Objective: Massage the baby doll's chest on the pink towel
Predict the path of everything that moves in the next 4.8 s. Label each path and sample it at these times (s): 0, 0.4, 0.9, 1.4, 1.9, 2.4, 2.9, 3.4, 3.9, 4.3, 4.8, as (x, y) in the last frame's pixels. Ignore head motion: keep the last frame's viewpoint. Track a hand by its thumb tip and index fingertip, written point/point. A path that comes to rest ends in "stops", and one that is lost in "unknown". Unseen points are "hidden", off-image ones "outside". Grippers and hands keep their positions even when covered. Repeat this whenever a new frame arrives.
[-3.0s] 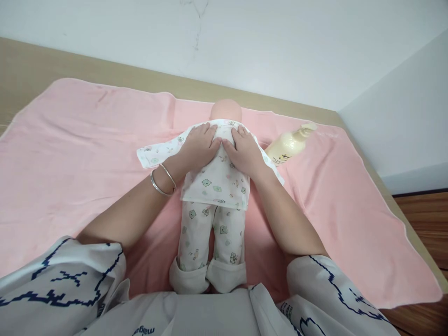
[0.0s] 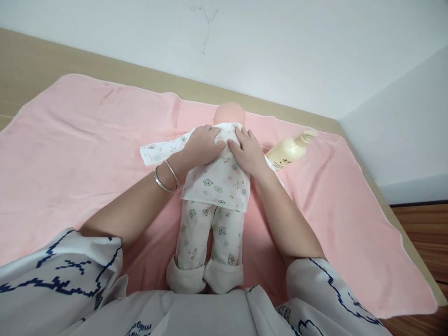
left hand: (219, 141)/(219, 141) (221, 141)/(223, 138) (219, 140)/(221, 133) (220, 140)/(223, 131) (220, 141)/(224, 132) (218, 140)/(219, 136) (220, 139)/(222, 143) (221, 136)/(220, 127) (224, 141)/(224, 134) (225, 145)/(228, 154) (219, 134)/(220, 135)
right hand: (228, 139)/(232, 129) (227, 140)/(230, 133) (229, 138)/(229, 130) (228, 139)/(234, 128) (229, 140)/(228, 136) (230, 145)/(222, 142) (229, 141)/(229, 137) (228, 141)/(232, 131) (229, 141)/(231, 130) (230, 140)/(229, 141) (229, 146)/(228, 155)

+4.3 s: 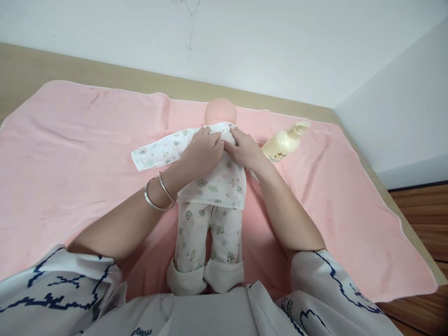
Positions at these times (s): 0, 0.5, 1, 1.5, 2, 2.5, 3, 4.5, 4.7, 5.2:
left hand: (217, 143)/(221, 151) (211, 132)/(212, 133) (212, 137)/(216, 143) (211, 133)/(209, 125) (213, 137)/(213, 132) (212, 136)/(216, 134) (212, 136)/(219, 137) (216, 138)/(221, 128) (217, 138)/(221, 129) (215, 138)/(217, 122)
right hand: (222, 137)/(222, 138) (221, 143)/(221, 153) (221, 140)/(222, 144) (218, 140)/(221, 123) (218, 140)/(222, 124) (219, 139)/(216, 133) (219, 143)/(211, 135) (219, 139)/(220, 122) stops

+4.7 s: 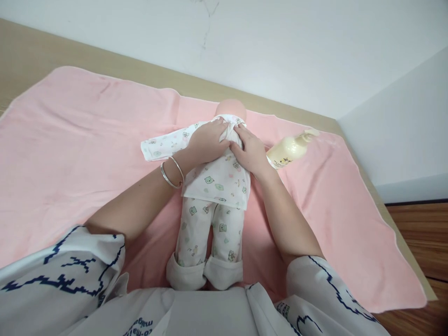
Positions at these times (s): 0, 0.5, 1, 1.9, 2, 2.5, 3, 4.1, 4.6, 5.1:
left hand: (225, 138)/(229, 130) (222, 138)/(226, 122) (222, 139)/(225, 128) (220, 135)/(218, 130) (219, 135)/(217, 130) (218, 134)/(217, 129) (216, 132)/(216, 128) (215, 132)/(215, 129) unknown
right hand: (227, 141)/(229, 126) (225, 142)/(228, 126) (226, 141)/(229, 124) (228, 142)/(227, 137) (228, 146)/(226, 143) (231, 136)/(233, 112) (231, 139)/(232, 110) (220, 146)/(221, 125) (261, 143)/(245, 106) (292, 114)/(282, 119)

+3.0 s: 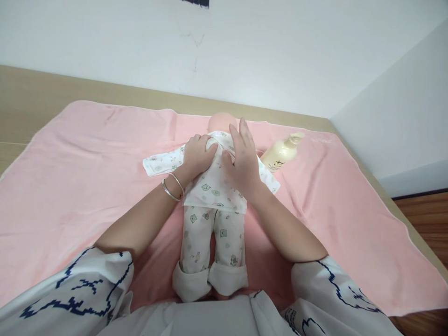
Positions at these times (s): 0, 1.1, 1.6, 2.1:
right hand: (225, 149)/(223, 123) (217, 156)/(216, 137) (247, 151)/(230, 121) (279, 121)/(271, 126)

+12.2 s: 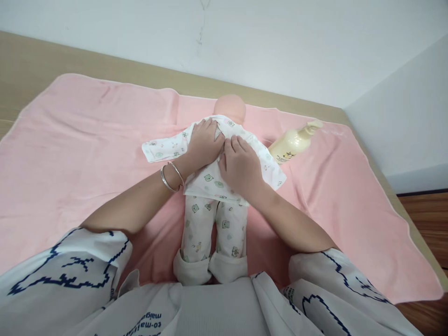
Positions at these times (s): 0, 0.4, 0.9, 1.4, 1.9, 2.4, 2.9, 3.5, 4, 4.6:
left hand: (217, 132)/(220, 128) (220, 132)/(221, 124) (221, 143)/(223, 147) (218, 132)/(218, 129) (222, 144)/(220, 148) (216, 130)/(217, 127) (219, 131)/(219, 122) (220, 140)/(219, 145) (218, 133)/(221, 132) (226, 138)/(230, 144)
right hand: (222, 151)/(223, 137) (225, 139)/(231, 123) (224, 140)/(230, 122) (225, 144)/(226, 131) (227, 138)/(234, 122) (226, 147)/(225, 134) (224, 140)/(230, 121) (226, 141)/(229, 123) (228, 146)/(228, 142) (234, 135)/(231, 129)

